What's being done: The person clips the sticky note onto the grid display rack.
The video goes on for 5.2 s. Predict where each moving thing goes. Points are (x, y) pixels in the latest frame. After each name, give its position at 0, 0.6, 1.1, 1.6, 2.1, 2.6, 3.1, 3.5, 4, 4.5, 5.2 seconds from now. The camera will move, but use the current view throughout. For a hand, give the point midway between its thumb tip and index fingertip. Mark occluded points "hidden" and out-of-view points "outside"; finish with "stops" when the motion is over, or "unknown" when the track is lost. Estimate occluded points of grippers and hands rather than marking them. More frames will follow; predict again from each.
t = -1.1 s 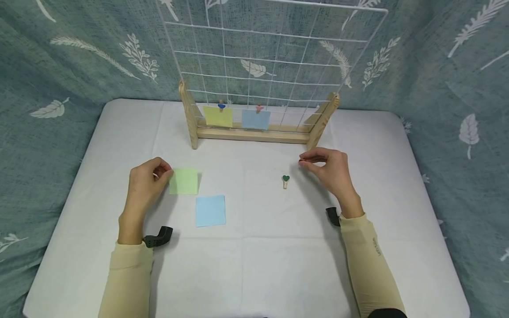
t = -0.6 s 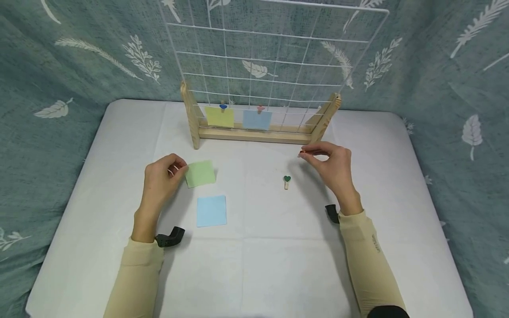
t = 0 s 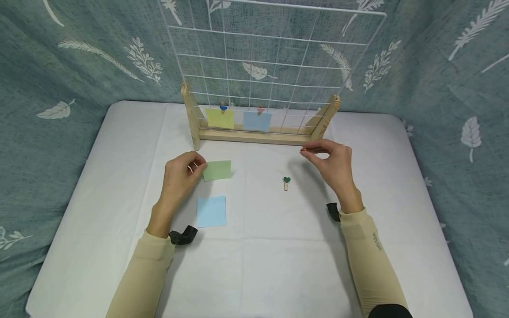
green sticky note: (217, 170) (231, 166) (244, 163) (254, 161) (265, 159) (274, 151) (284, 143) (290, 138) (294, 132) (295, 129) (297, 126)
red heart clothespin: (303, 150) (302, 148) (305, 143) (307, 141) (307, 140) (303, 137) (304, 133) (303, 129) (305, 123) (303, 118) (302, 115)
left hand: (212, 164) (226, 160) (238, 156) (249, 154) (261, 151) (270, 143) (279, 138) (285, 132) (289, 126) (290, 123) (290, 121)
right hand: (307, 149) (308, 146) (310, 143) (311, 141) (312, 140) (309, 137) (310, 132) (309, 129) (311, 123) (309, 119) (308, 116)

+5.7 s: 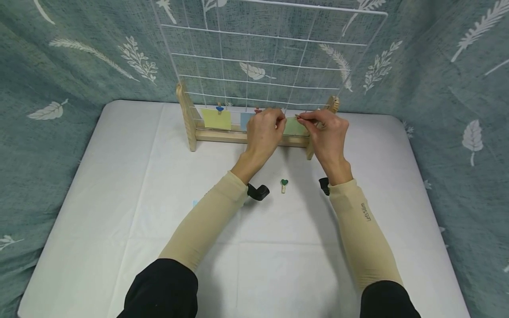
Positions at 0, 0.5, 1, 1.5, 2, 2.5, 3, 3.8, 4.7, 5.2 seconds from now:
left hand: (289, 121) (289, 121) (289, 121) (284, 123) (277, 131) (268, 143) (257, 159) (236, 167) (214, 176) (205, 185)
right hand: (304, 118) (302, 117) (305, 117) (304, 118) (304, 119) (308, 123) (306, 136) (292, 156) (290, 162) (289, 168)

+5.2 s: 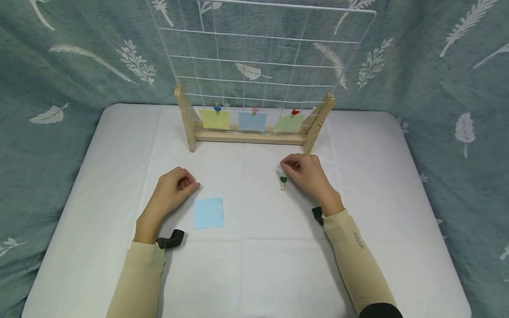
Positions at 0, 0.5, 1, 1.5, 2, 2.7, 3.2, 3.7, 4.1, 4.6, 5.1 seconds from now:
blue sticky note: (208, 213) (208, 213) (208, 213) (208, 213) (208, 213) (208, 213) (213, 209) (216, 205) (219, 204) (220, 203) (223, 197)
green heart clothespin: (283, 182) (283, 182) (283, 182) (283, 182) (283, 182) (283, 183) (281, 182) (279, 177) (279, 175) (281, 169) (279, 165)
left hand: (205, 185) (209, 200) (208, 203) (207, 204) (207, 204) (207, 204) (209, 200) (212, 195) (215, 193) (217, 193) (219, 188)
right hand: (287, 165) (287, 164) (288, 164) (287, 164) (284, 174) (288, 180) (285, 181) (285, 178) (284, 175) (285, 170) (284, 165)

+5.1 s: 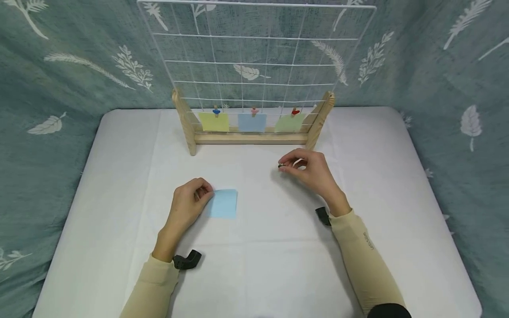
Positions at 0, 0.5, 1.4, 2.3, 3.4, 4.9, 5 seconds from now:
blue sticky note: (224, 203) (235, 190) (247, 150) (261, 127) (275, 110) (278, 97) (278, 97)
green heart clothespin: (281, 166) (282, 157) (285, 136) (286, 131) (289, 120) (290, 90) (290, 88)
left hand: (220, 192) (229, 181) (241, 145) (253, 123) (267, 107) (271, 93) (271, 93)
right hand: (285, 166) (288, 156) (291, 137) (292, 131) (295, 122) (297, 91) (297, 90)

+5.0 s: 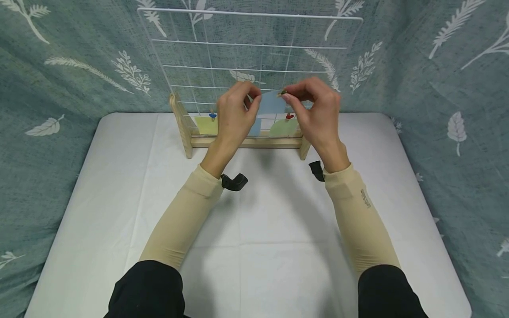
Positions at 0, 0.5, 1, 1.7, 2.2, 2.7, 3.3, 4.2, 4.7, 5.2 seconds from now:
green heart clothespin: (283, 93) (279, 90) stops
right hand: (290, 95) (285, 92) (282, 91) (284, 87) (286, 87) (285, 89) (286, 91) (284, 91) (280, 88) (279, 86)

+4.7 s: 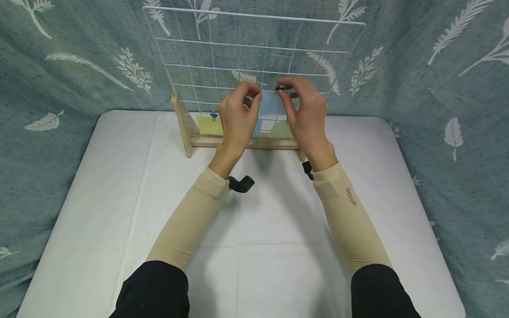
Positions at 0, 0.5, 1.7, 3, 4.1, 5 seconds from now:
left hand: (266, 95) (265, 94) (262, 95) (259, 118) (263, 145) (249, 155)
right hand: (283, 89) (281, 87) (293, 91) (295, 117) (278, 143) (280, 157)

